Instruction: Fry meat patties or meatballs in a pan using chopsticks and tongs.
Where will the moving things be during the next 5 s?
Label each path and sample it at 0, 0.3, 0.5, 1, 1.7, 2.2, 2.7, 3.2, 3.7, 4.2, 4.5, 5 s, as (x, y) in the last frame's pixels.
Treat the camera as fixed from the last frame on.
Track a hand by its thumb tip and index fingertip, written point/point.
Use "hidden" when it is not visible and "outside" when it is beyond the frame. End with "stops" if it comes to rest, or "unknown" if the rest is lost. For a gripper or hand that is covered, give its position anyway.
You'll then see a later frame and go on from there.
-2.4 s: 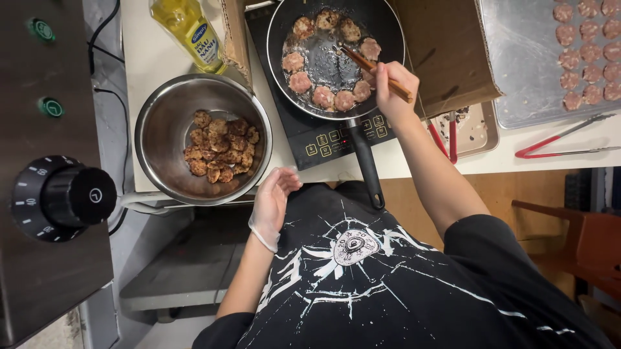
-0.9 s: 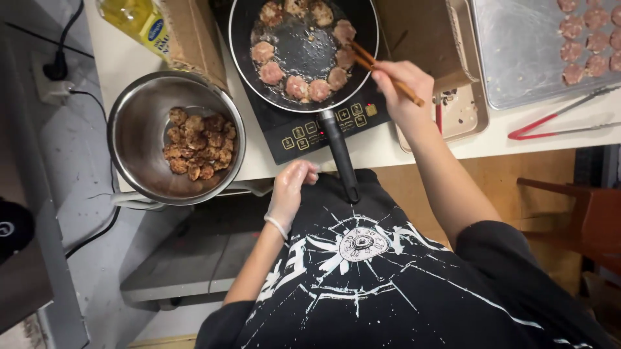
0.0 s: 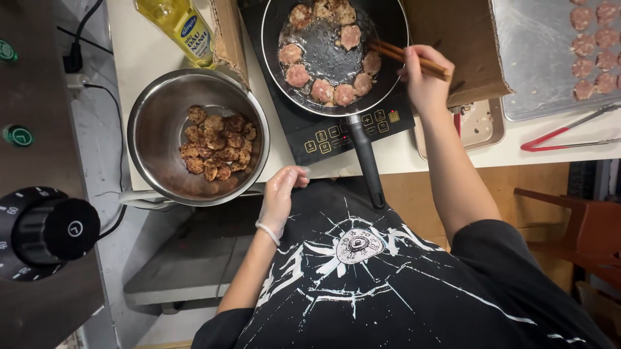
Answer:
wooden chopsticks: (409, 59) (395, 50) (397, 50) (350, 34) (353, 21) (382, 45) (439, 61) (423, 78) (405, 69) (373, 72) (368, 58) (351, 38)
small meat patty: (350, 37) (330, 29) (318, 26) (318, 32) (338, 34) (357, 37) (367, 36) stops
small meat patty: (372, 63) (372, 63) (372, 63) (372, 63) (372, 63) (372, 63) (372, 63) (357, 56) (324, 40) (321, 44) (314, 34) (288, 34)
right hand: (410, 48)/(405, 52) (408, 42)/(399, 45) (409, 43)/(400, 45) (349, 26)/(349, 31) (343, 10)/(346, 18) (374, 34)/(376, 37) (430, 53)/(429, 57) (422, 67)/(419, 74) (416, 63)/(409, 65) (375, 66)/(372, 67) (373, 51)/(367, 53) (360, 29)/(353, 32)

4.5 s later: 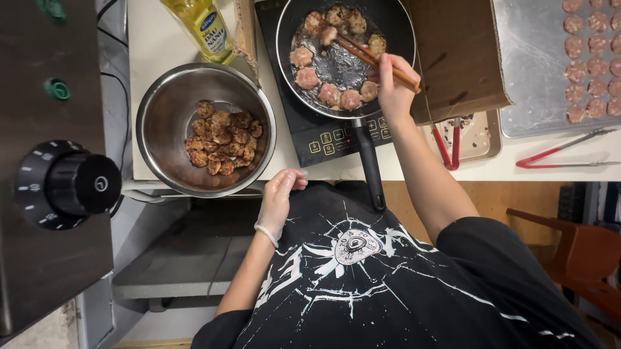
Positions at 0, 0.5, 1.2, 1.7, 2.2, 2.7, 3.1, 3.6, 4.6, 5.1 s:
wooden chopsticks: (376, 63) (362, 43) (352, 58) (359, 51) (437, 85) (411, 55) (414, 99) (416, 100) (419, 81) (423, 82)
small meat patty: (328, 36) (304, 34) (299, 44) stops
small meat patty: (369, 91) (369, 91) (369, 91) (369, 91) (369, 91) (369, 91) (369, 88) (379, 58) (379, 58) (360, 63)
right hand: (382, 56)/(376, 58) (371, 35)/(364, 37) (351, 46)/(346, 54) (364, 43)/(361, 48) (434, 69)/(431, 74) (413, 44)/(409, 50) (410, 90)/(411, 92) (409, 94)/(410, 94) (413, 80)/(415, 79) (418, 78)/(416, 78)

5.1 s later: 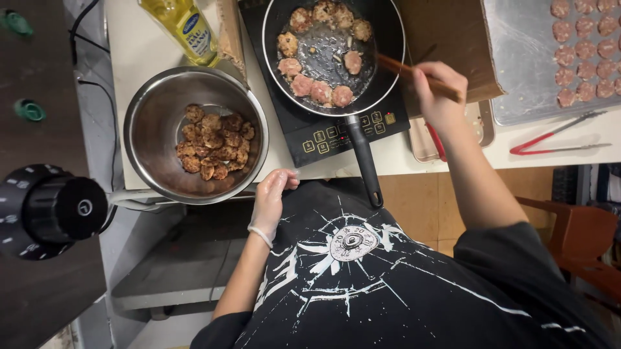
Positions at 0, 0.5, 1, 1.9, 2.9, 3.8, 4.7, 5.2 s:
wooden chopsticks: (417, 78) (368, 95) (389, 83) (389, 88) (379, 84) (412, 80) (410, 89) (381, 93)
small meat patty: (353, 62) (370, 59) (368, 61) (371, 45) (373, 50) (369, 50) (355, 59) (357, 50)
right hand: (412, 73)/(410, 73) (359, 101)/(362, 97) (382, 83)/(384, 82) (381, 90)/(383, 88) (373, 90)/(375, 88) (409, 73)/(410, 73) (408, 88)/(408, 86) (371, 109)/(375, 99)

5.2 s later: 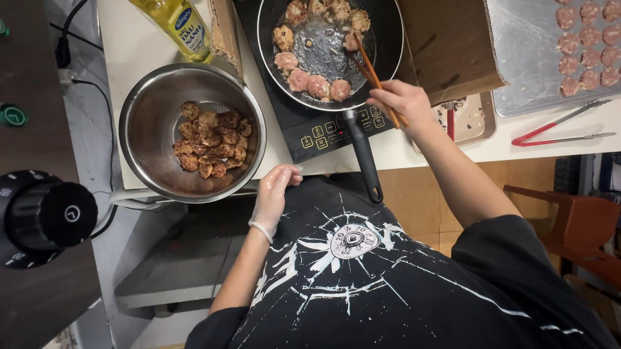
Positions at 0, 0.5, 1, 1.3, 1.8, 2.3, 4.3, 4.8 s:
wooden chopsticks: (378, 85) (407, 57) (411, 45) (418, 51) (413, 69) (384, 101) hidden (352, 39)
small meat patty: (352, 41) (357, 26) (354, 27) (352, 43) (367, 46) stops
small meat patty: (340, 90) (340, 90) (340, 90) (340, 90) (340, 90) (351, 82) hidden (360, 87)
left hand: (287, 169)/(299, 173) (283, 170)/(295, 173) (285, 168)/(297, 171) (285, 169)/(297, 172) (284, 171)/(296, 175) (287, 172)/(298, 175) (284, 198)/(297, 197) (294, 197)/(305, 194)
right hand: (368, 102)/(372, 92) (396, 61)/(402, 56) (421, 32)/(410, 38) (429, 37)/(415, 45) (411, 61)/(405, 63) (378, 100)/(379, 98) unknown

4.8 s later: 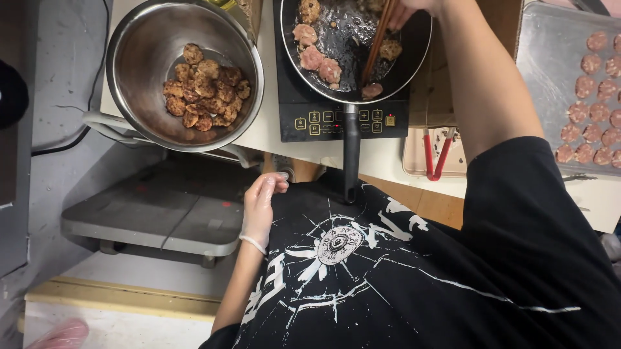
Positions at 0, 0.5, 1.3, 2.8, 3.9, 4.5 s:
wooden chopsticks: (378, 41) (404, 26) (424, 82) (409, 100) (404, 94) (389, 89)
small meat patty: (372, 91) (366, 74) (350, 82) (340, 82) (365, 74) (375, 73)
left hand: (271, 178)/(283, 179) (275, 164)/(288, 167) (275, 158)/(287, 164) (262, 154)/(274, 160) stops
right hand: outside/(383, 7) (423, 14)/(427, 24) (438, 65)/(432, 75) (436, 85)/(425, 95) (412, 79)/(406, 85) (408, 80)/(398, 86)

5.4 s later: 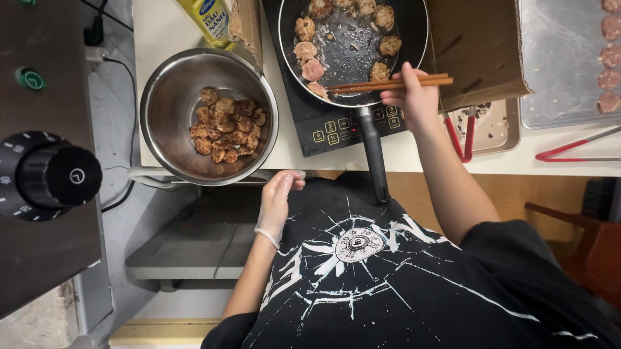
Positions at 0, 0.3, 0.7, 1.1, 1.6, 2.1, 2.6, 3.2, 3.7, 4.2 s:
wooden chopsticks: (390, 84) (398, 90) (389, 95) (383, 94) (379, 99) (354, 103) (371, 83) (380, 81) (364, 87) (341, 87)
small meat patty: (317, 90) (315, 88) (326, 90) (327, 88) (323, 78) (318, 78) (321, 77) (335, 83) (348, 89) (348, 89)
small meat patty: (312, 70) (312, 70) (312, 70) (312, 70) (312, 70) (312, 70) (312, 70) (312, 70) (312, 70) (294, 52)
right hand: (408, 65)/(399, 76) (406, 73)/(400, 80) (384, 91)/(385, 93) (371, 105)/(375, 96) (368, 111)/(373, 101) (353, 129)/(357, 117) (376, 78)/(374, 87) (384, 72)/(377, 76) (352, 101)/(357, 88) (341, 113)/(344, 100)

